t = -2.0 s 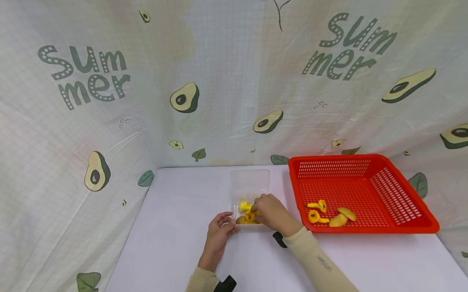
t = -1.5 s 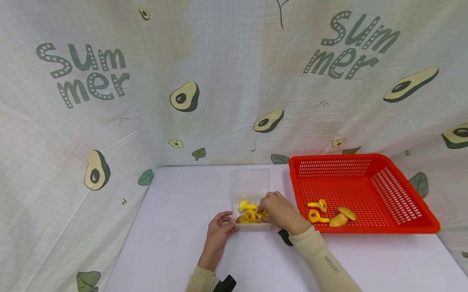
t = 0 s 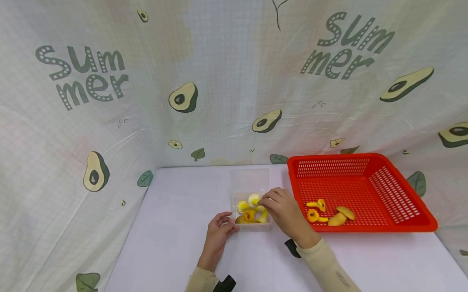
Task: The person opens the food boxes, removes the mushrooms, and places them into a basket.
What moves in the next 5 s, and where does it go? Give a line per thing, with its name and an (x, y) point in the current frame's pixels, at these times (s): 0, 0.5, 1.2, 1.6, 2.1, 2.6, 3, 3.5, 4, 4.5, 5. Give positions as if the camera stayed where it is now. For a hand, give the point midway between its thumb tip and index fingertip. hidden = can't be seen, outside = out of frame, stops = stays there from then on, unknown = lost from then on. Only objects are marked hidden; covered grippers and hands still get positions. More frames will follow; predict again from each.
yellow mushroom with white cap: (255, 200) (276, 195) (324, 189) (338, 194) (327, 209) stops
right hand: (263, 209) (287, 206) (337, 200) (351, 201) (344, 199) (290, 214) (261, 218) (252, 218) stops

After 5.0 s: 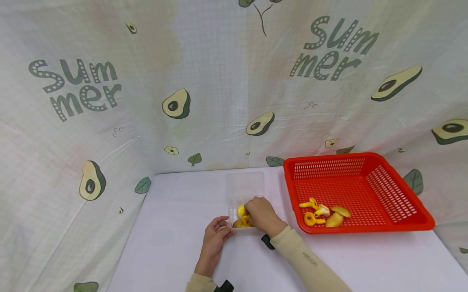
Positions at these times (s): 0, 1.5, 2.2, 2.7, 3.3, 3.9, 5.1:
orange-capped chanterelle mushroom: (246, 219) (248, 214) (248, 207) (252, 208) (264, 203) (285, 201) (329, 196)
right hand: (249, 219) (251, 213) (254, 206) (258, 206) (270, 208) (292, 207) (338, 202)

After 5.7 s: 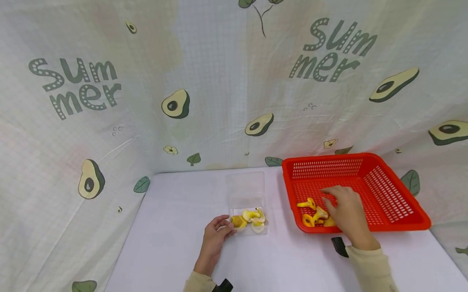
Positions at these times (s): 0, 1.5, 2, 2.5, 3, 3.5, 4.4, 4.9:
brown thick-stemmed mushroom: (237, 221) (238, 220) (238, 219) (239, 217) (241, 214) (250, 202) (283, 198) (296, 196)
right hand: (326, 199) (236, 224) (232, 224) (235, 224) (242, 215) (257, 203) (291, 203) (306, 200)

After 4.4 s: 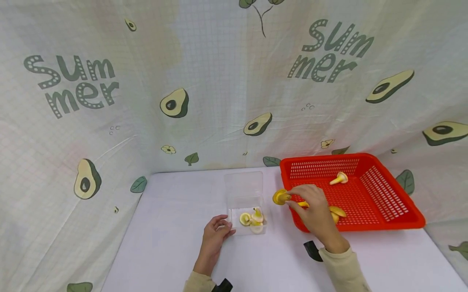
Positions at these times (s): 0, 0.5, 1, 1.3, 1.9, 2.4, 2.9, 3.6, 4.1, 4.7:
brown thick-stemmed mushroom: (282, 197) (295, 195) (306, 192) (317, 186) stops
right hand: (290, 202) (304, 199) (318, 192) (335, 182) (293, 201) (257, 219) (247, 223) (245, 223) (244, 219) (244, 210)

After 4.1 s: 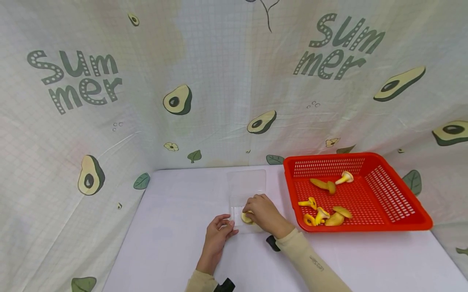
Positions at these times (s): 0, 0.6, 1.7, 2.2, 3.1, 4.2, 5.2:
yellow mushroom with white cap: (247, 217) (247, 215) (269, 196) (296, 191) (305, 204) stops
right hand: (246, 218) (247, 209) (276, 189) (306, 184) (294, 198) (258, 214) (257, 214)

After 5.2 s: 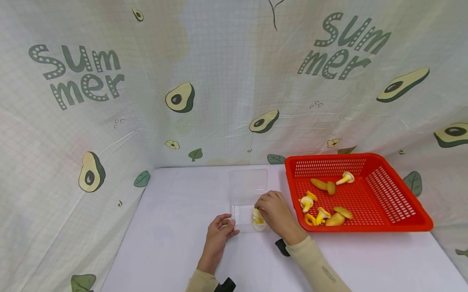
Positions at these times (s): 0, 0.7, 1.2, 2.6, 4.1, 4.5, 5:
yellow mushroom with white cap: (258, 213) (273, 202) (305, 198) (342, 187) stops
right hand: (258, 213) (278, 206) (314, 201) (295, 213) (254, 223) stops

